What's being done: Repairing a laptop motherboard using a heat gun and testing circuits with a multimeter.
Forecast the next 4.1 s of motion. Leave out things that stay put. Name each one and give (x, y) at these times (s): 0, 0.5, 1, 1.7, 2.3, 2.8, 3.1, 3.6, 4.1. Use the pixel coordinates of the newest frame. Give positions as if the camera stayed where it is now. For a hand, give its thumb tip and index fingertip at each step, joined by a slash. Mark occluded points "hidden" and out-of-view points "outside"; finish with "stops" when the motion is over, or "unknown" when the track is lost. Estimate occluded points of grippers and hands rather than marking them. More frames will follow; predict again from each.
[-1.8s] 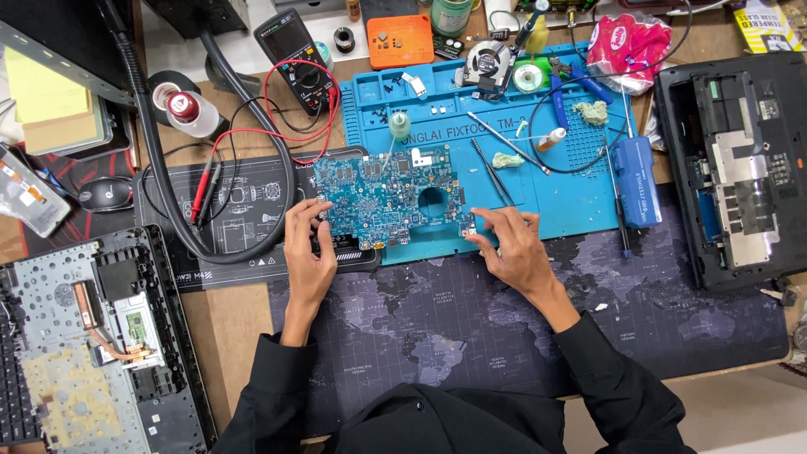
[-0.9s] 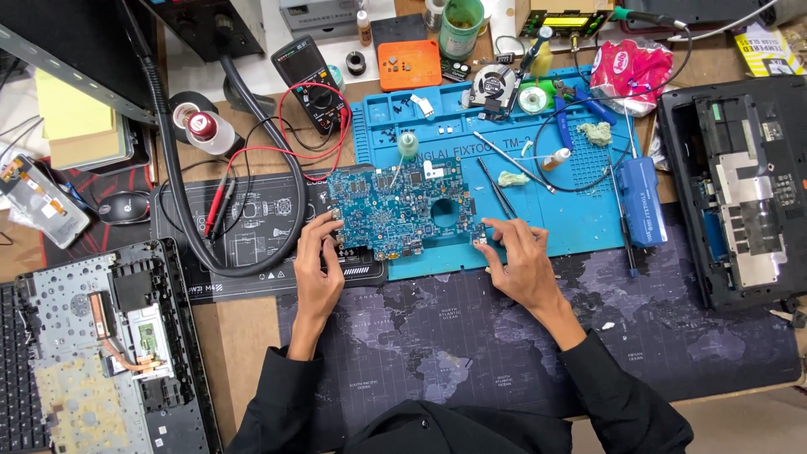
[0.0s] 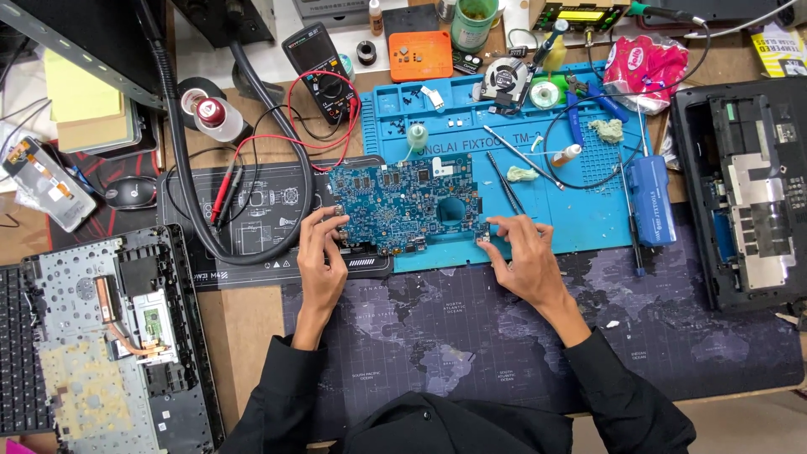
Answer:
blue laptop motherboard: (403, 204) (405, 204) (406, 208) (415, 226) (403, 216) stops
left hand: (328, 233)/(350, 219) (327, 234)/(352, 221) (333, 237)/(356, 222) (340, 218)/(343, 204) (341, 217)/(335, 201) (340, 219)/(341, 202) (338, 217)/(337, 202) (335, 216)/(337, 204) (337, 216)/(342, 199)
right hand: (481, 243)/(488, 224) (481, 243)/(487, 224) (485, 246)/(491, 227) (498, 164)/(502, 195) (473, 197)/(478, 180) (472, 208)/(474, 188) (479, 204)/(474, 192) (482, 201)/(474, 194) (470, 207)/(465, 192)

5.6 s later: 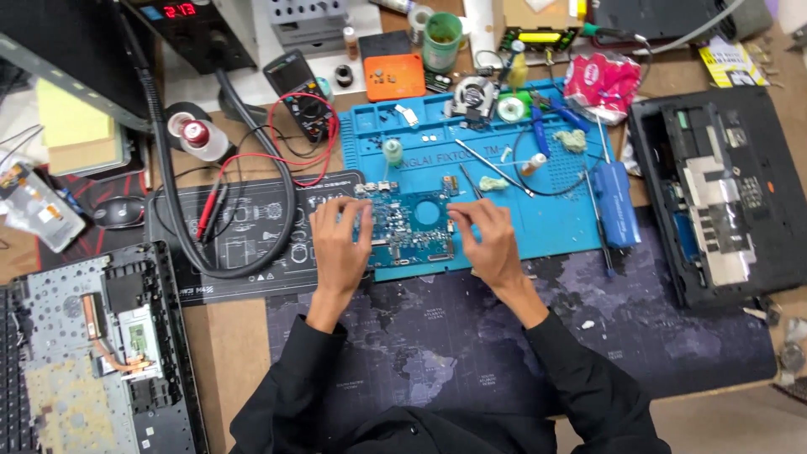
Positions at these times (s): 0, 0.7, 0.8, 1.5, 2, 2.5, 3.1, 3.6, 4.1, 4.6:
left hand: (367, 208)/(370, 206) (267, 121)/(265, 96) (265, 108)/(259, 67) (274, 113)/(270, 58) (273, 118)/(270, 57) (273, 117)/(270, 57) (277, 111)/(272, 57) (279, 99)/(267, 53) (252, 144)/(243, 112) (229, 209)/(216, 196)
right hand: (450, 213)/(447, 213) (305, 118)/(296, 107) (306, 111)/(295, 99) (304, 103)/(307, 108) (302, 103)/(306, 110) (303, 102)/(306, 109) (305, 105)/(310, 110) (314, 88)/(317, 95) (279, 116)/(276, 112) (240, 208)/(237, 210)

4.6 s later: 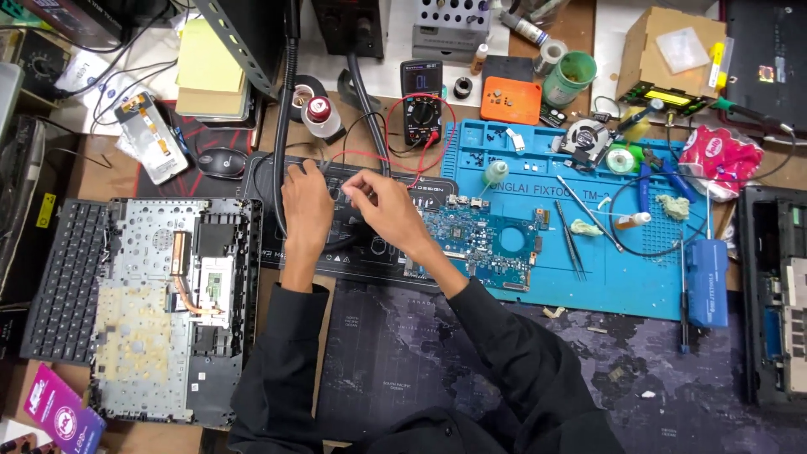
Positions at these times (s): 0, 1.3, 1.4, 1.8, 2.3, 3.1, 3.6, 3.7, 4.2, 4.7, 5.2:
red multimeter probe: hidden (455, 307) (451, 304) (478, 314) (512, 298) (543, 219) (555, 170) (588, 170) (623, 181) (556, 271) (535, 250)
black multimeter probe: hidden (445, 283) (443, 276) (444, 284) (397, 255) (417, 237) (455, 220) (472, 221) (480, 213) (404, 210) (388, 210)
small green needle-tip bottle: (496, 173) (496, 173) (496, 173) (496, 173) (496, 173) (496, 173) (523, 174) (559, 172) (600, 186) stops
left hand: (318, 186)/(311, 170) (461, 306)/(459, 301) (464, 295)/(463, 287) (452, 284)/(463, 265) (403, 257)/(403, 250) (421, 237)/(415, 234) (459, 222)/(452, 216) (475, 223)/(469, 214) (486, 215)/(483, 202) (412, 211)/(414, 205) (396, 211)/(395, 207)
right hand: (348, 191)/(343, 191) (460, 300)/(451, 298) (466, 292)/(449, 288) (470, 311)/(473, 309) (504, 293)/(501, 287) (529, 208)/(530, 204) (527, 173)/(535, 161) (559, 171)/(568, 162) (594, 190)/(613, 180) (546, 237)/(533, 274) (524, 249)/(517, 234)

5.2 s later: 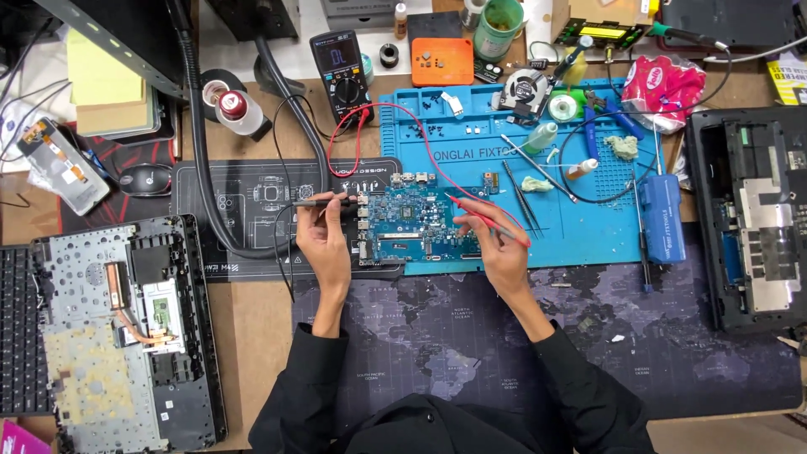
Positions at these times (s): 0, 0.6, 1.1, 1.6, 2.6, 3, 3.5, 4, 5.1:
red multimeter probe: (480, 217) (486, 226) (466, 232) stops
right hand: (470, 218)/(460, 203) (473, 221)/(476, 220) (445, 229)/(444, 224) stops

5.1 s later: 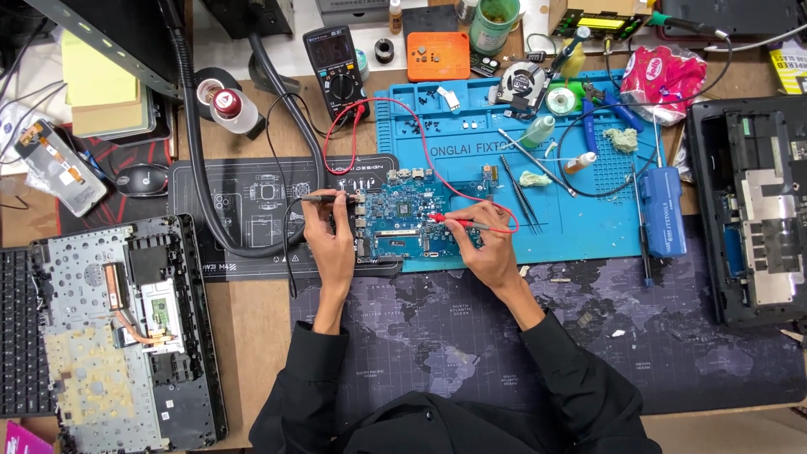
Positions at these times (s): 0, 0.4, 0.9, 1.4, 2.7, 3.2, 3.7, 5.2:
red multimeter probe: (467, 223) (465, 222) (429, 194) (399, 191) (398, 190) (403, 188) (463, 227) (454, 236)
right hand: (447, 220)/(444, 221) (447, 220)/(445, 220) (416, 200)/(419, 201) (389, 199)/(404, 201) (392, 200)/(400, 198) (395, 202)/(405, 202) (452, 230)/(447, 225) (446, 235)/(442, 233)

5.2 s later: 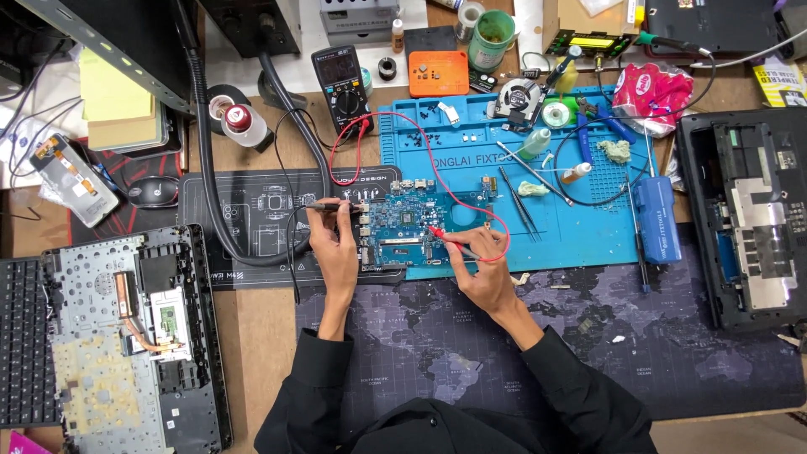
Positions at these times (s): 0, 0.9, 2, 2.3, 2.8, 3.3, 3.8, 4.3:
red multimeter probe: (455, 245) (461, 221) (426, 236) (414, 245) (313, 209) (321, 212) stops
black multimeter probe: (334, 207) (347, 214) (403, 238) (398, 245) (465, 246) (470, 235) (461, 235) (461, 234)
left hand: (341, 207)/(339, 203) (345, 218)/(349, 196) (411, 246)/(421, 225) (415, 244)/(422, 239) (322, 208)/(299, 195) (341, 208)/(344, 202) stops
right hand: (448, 244)/(444, 241) (456, 235)/(441, 231) (429, 238)/(423, 259) (416, 255)/(418, 277) (463, 250)/(449, 240) (466, 236)/(465, 235) stops

